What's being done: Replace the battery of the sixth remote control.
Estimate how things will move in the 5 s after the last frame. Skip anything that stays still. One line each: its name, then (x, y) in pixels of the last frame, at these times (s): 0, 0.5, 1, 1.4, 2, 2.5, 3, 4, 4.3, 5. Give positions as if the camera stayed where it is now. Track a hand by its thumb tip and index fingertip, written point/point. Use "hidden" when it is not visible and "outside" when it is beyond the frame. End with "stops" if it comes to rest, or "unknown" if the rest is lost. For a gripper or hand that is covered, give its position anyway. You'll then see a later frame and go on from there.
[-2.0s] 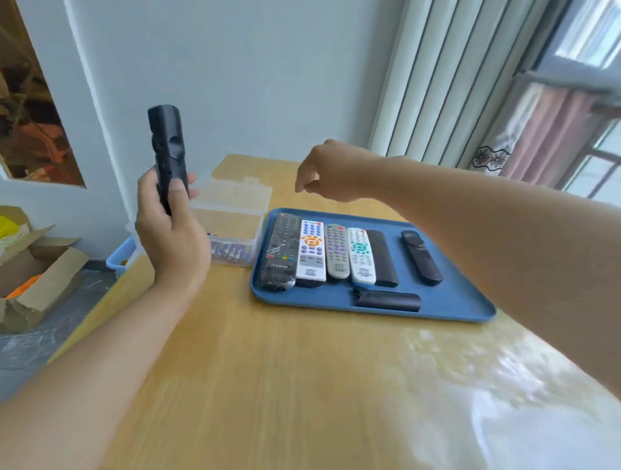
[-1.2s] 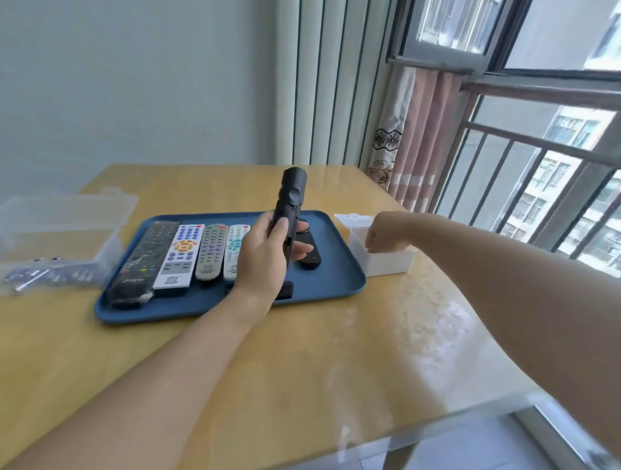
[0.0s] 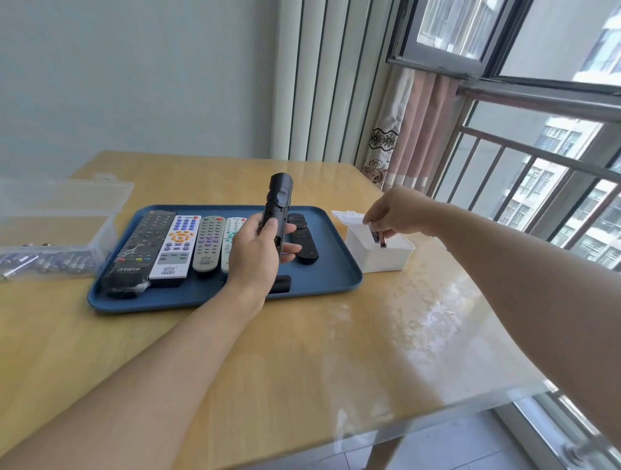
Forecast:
slim black remote control: (276, 213) (278, 213) (280, 214) (278, 212) (282, 214) (301, 216) (363, 238) (342, 218) (285, 219) (213, 208)
small white lidded plastic box: (378, 249) (378, 249) (378, 249) (374, 248) (381, 255) (384, 252) (397, 251) stops
left hand: (268, 221)/(282, 216) (269, 222)/(284, 216) (270, 222)/(284, 217) (268, 222)/(284, 218) (274, 224)/(286, 220) (291, 226)/(305, 225) (392, 256)/(376, 256) (362, 219)/(356, 230) (279, 208)/(298, 213) (202, 198)/(224, 197)
right hand: (374, 228)/(367, 225) (371, 237)/(373, 247) (380, 243)/(385, 239) (388, 246)/(388, 235) (406, 245)/(398, 239) (412, 249)/(402, 238) (406, 266)/(397, 256) (408, 252)/(407, 264) (392, 218)/(389, 223) (252, 200)/(246, 197)

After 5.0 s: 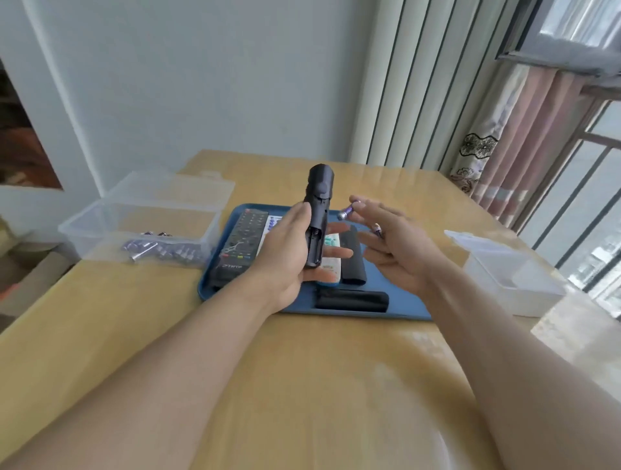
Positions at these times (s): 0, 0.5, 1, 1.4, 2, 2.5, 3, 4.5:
slim black remote control: (317, 214) (330, 225) (337, 223) (329, 223) (307, 217) (294, 214) stops
purple AAA battery: (345, 212) (330, 247) (331, 258) (331, 260) (319, 251) (323, 242) (324, 246) hidden
purple AAA battery: (376, 230) (377, 241) (379, 241) (381, 239) (372, 215) (352, 227) (341, 235) (330, 242)
left hand: (308, 202)/(329, 203) (323, 224)/(350, 224) (330, 229)/(354, 233) (330, 236)/(347, 228) (314, 229)/(322, 216) (315, 225)/(304, 212) (324, 225)/(310, 212) (324, 234)/(315, 214)
right hand: (355, 208)/(348, 205) (337, 242)/(343, 238) (338, 250)/(340, 240) (336, 247)/(351, 238) (363, 221)/(368, 220) (347, 234)/(360, 226) (334, 241)/(348, 236) (333, 249)/(337, 239)

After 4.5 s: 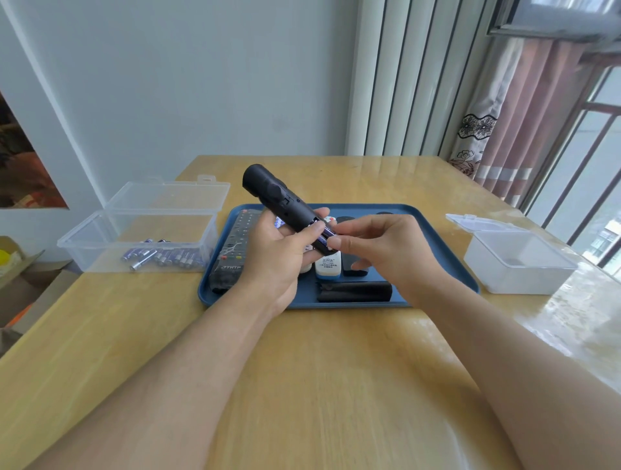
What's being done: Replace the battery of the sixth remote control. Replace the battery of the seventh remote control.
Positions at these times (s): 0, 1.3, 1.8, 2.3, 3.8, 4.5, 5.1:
slim black remote control: (290, 208) (283, 206) (302, 209) (296, 207) (387, 227) (371, 238) (376, 248)
slim black remote control: (390, 255) (390, 255) (390, 255) (390, 255) (390, 255) (390, 255) (412, 235)
black battery cover: (354, 291) (349, 214) (332, 227) (324, 222) hidden hidden hidden
purple AAA battery: (327, 234) (318, 222) hidden hidden hidden hidden hidden
left hand: (321, 226)/(310, 207) (269, 195)/(296, 201) (318, 216)/(327, 212) (308, 210)/(278, 191) (346, 265)/(338, 237) (348, 271)/(339, 238) (343, 265)/(335, 229)
right hand: (331, 241)/(334, 230) (346, 232)/(357, 213) (319, 240)/(333, 220) (347, 217)/(336, 235) (391, 235)/(379, 225) (374, 262)/(359, 248) (419, 259)/(409, 255)

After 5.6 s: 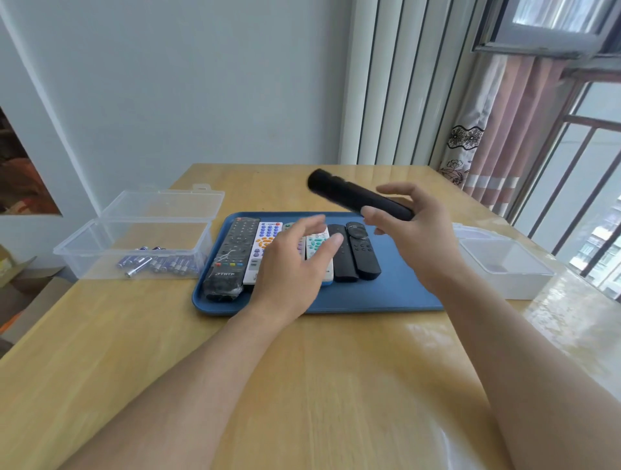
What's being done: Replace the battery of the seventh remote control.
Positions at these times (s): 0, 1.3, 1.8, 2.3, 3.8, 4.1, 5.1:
slim black remote control: (360, 198) (309, 221) (317, 214) (333, 229) (325, 251) (325, 251) (301, 218)
black battery cover: (381, 206) (334, 225) (337, 211) (351, 220) (352, 249) (353, 248) (325, 232)
left hand: (338, 235)/(326, 216) (313, 222)/(307, 220) (309, 213)/(305, 214) (320, 237)/(325, 228) (331, 263)/(335, 242) (337, 271)/(336, 243) (296, 211)/(301, 214)
right hand: (366, 212)/(377, 194) (339, 221)/(337, 224) (364, 199)/(363, 201) (367, 200)/(372, 200) (331, 252)/(343, 249) (336, 251)/(345, 248) (325, 246)/(332, 227)

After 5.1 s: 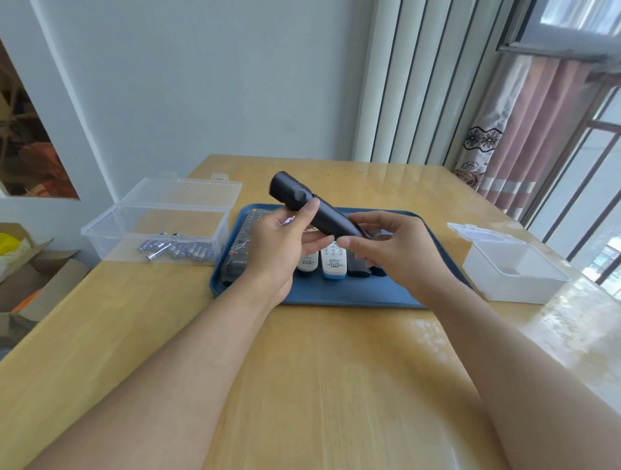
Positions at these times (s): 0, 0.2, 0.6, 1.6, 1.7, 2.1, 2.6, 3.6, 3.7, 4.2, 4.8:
slim black remote control: (319, 211) (318, 216) (273, 204) (316, 209) (316, 210) (321, 211) (327, 214) (323, 214) (322, 212) (326, 214) (319, 214)
black battery cover: (342, 226) (341, 232) (342, 245) (345, 298) stops
purple AAA battery: hidden hidden (303, 224) (327, 239) (322, 248) (328, 249) (327, 256) stops
purple AAA battery: hidden hidden (306, 219) (333, 235) (329, 245) (337, 251) (334, 257) (339, 253) (338, 251) (336, 256) (336, 258)
left hand: (314, 204)/(319, 207) (313, 206)/(319, 211) (259, 186)/(276, 201) (309, 197)/(332, 203) (312, 199)/(334, 200) (314, 200)/(342, 200) (327, 207)/(350, 204) (315, 204)/(344, 203) (314, 203)/(342, 200) (322, 205)/(345, 205) (317, 208)/(343, 212)
right hand: (341, 239)/(349, 222) (336, 248)/(342, 223) (355, 264)/(353, 242) (336, 248)/(353, 249) (334, 251)/(341, 251) (337, 239)/(328, 231) (338, 237)/(330, 234) (340, 233)/(332, 232) (338, 235)/(329, 231) (344, 234)/(336, 239) (331, 241)/(333, 236)

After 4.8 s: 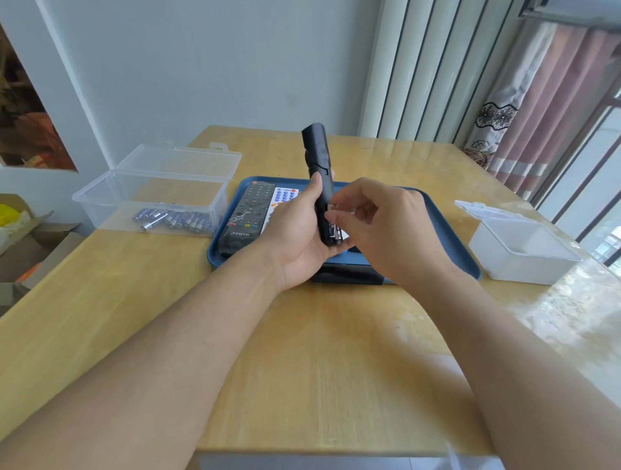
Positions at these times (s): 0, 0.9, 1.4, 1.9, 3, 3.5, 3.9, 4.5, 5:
slim black remote control: (321, 184) (319, 184) (332, 193) (331, 196) (279, 172) (27, 148) (24, 153) (29, 152) (199, 129)
purple AAA battery: (332, 227) (379, 217) hidden hidden (355, 192) (149, 169) (123, 195) hidden hidden
purple AAA battery: (338, 232) (313, 219) (324, 220) (333, 234) (364, 197) (154, 165) (127, 194) hidden hidden
left hand: (320, 178)/(347, 183) (313, 170)/(332, 183) (326, 181)/(347, 195) (328, 190)/(348, 201) (270, 164)/(294, 167) (22, 164)/(42, 148) (23, 174)/(44, 158) (25, 173)/(45, 154) (187, 137)/(213, 140)
right hand: (333, 213)/(335, 208) (365, 209)/(345, 196) (322, 237)/(315, 225) (333, 242)/(323, 240) (350, 171)/(340, 183) (167, 160)/(145, 175) (140, 184)/(132, 191) (150, 177)/(126, 199) (349, 126)/(332, 138)

